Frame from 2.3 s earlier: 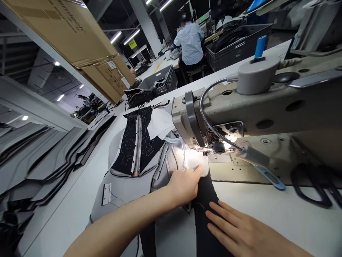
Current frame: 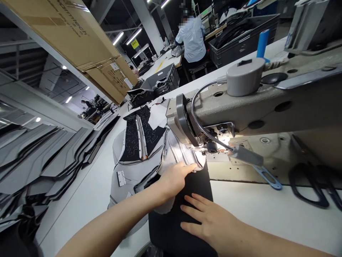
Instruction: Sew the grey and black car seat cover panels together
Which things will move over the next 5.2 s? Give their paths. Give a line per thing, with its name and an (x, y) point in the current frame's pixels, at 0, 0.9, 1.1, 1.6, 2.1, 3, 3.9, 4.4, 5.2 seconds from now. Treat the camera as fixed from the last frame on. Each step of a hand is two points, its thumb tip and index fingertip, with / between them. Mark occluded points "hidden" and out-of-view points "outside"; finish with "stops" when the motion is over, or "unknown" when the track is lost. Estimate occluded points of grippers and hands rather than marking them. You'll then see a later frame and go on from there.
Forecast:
grey and black car seat cover: (156, 171) (155, 173) (155, 174) (155, 173) (157, 170) (157, 170) (158, 171) (157, 171) (157, 164)
left hand: (180, 177)/(197, 167) (198, 171)/(202, 157) (198, 172)/(202, 156) (198, 170)/(203, 163) (202, 166)/(205, 168) (201, 170)/(205, 160) (201, 173)/(206, 162) (201, 174)/(202, 158) (197, 183)/(201, 162)
right hand: (204, 253)/(181, 226) (198, 209)/(192, 206) (199, 209)/(192, 207) (197, 208)/(189, 204) (201, 201)/(191, 186) (215, 180)/(204, 181) (216, 162)/(210, 158) (215, 164)/(205, 157) (210, 218)/(195, 206)

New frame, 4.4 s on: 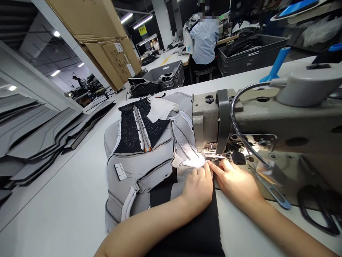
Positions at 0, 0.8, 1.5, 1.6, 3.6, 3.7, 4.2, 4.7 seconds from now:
grey and black car seat cover: (156, 170) (160, 163) (164, 156) (164, 156) (163, 153) (165, 152) stops
left hand: (205, 180)/(206, 163) (203, 190)/(206, 167) (200, 189)/(208, 170) (200, 185)/(207, 174) (201, 174)/(202, 171) (195, 166)/(197, 161) (195, 158)/(197, 160) (203, 162)/(209, 162)
right hand: (220, 172)/(210, 162) (213, 230)/(198, 215) (205, 252)/(191, 243) (208, 238)/(195, 225) (210, 179)/(204, 178) (222, 182)/(209, 178) (229, 196)/(206, 175) (217, 187)/(203, 172)

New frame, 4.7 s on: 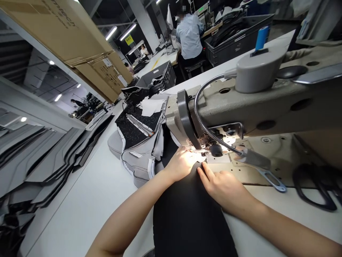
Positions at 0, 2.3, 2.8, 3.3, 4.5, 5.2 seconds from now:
grey and black car seat cover: (159, 153) (127, 219) (134, 196) (130, 190) (127, 203) (132, 208)
left hand: (196, 159)/(203, 158) (182, 182)/(176, 174) (196, 196)/(189, 200) (182, 181)/(178, 184) (196, 204)/(207, 193) (187, 162)/(196, 157)
right hand: (214, 181)/(199, 169) (174, 189)/(170, 178) unknown

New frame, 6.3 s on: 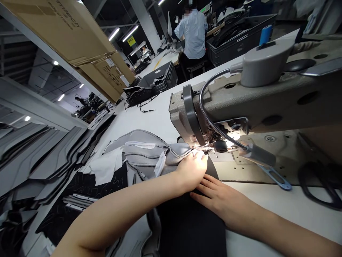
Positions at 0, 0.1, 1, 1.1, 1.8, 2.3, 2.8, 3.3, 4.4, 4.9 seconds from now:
grey and black car seat cover: (136, 182) (137, 181) (135, 188) (135, 188) (132, 212) (134, 202) (138, 199) (142, 195) (151, 188) (152, 187)
left hand: (200, 165)/(204, 159) (200, 165)/(205, 159) (198, 172)/(209, 161) (199, 169)/(208, 160) (164, 176)/(176, 169) (195, 219)/(203, 207) (191, 200)/(199, 193) (196, 189)/(204, 184) (217, 189)/(207, 161) (189, 179)/(205, 169)
right hand: (215, 208)/(191, 195) (217, 217)/(190, 201) (191, 203)/(175, 193) (191, 205)/(176, 195) (199, 211)/(179, 202) (187, 174)/(190, 180) (211, 214)/(207, 214) (203, 225)/(196, 216) (218, 251)/(215, 244) (214, 198)/(205, 196)

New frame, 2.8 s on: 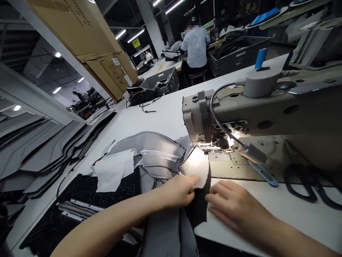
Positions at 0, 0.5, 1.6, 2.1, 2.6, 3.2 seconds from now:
grey and black car seat cover: (143, 189) (146, 187) (157, 180) (157, 180) (158, 177) (158, 176)
left hand: (191, 193)/(199, 187) (196, 183)/(203, 180) (216, 183)/(208, 159) (190, 174)/(204, 167) (194, 170)/(206, 163) (197, 169)/(208, 166)
right hand: (210, 203)/(206, 204) (202, 215)/(196, 207) (216, 233)/(213, 229) (213, 191)/(204, 190) (209, 178)/(202, 168) (210, 177)/(207, 177)

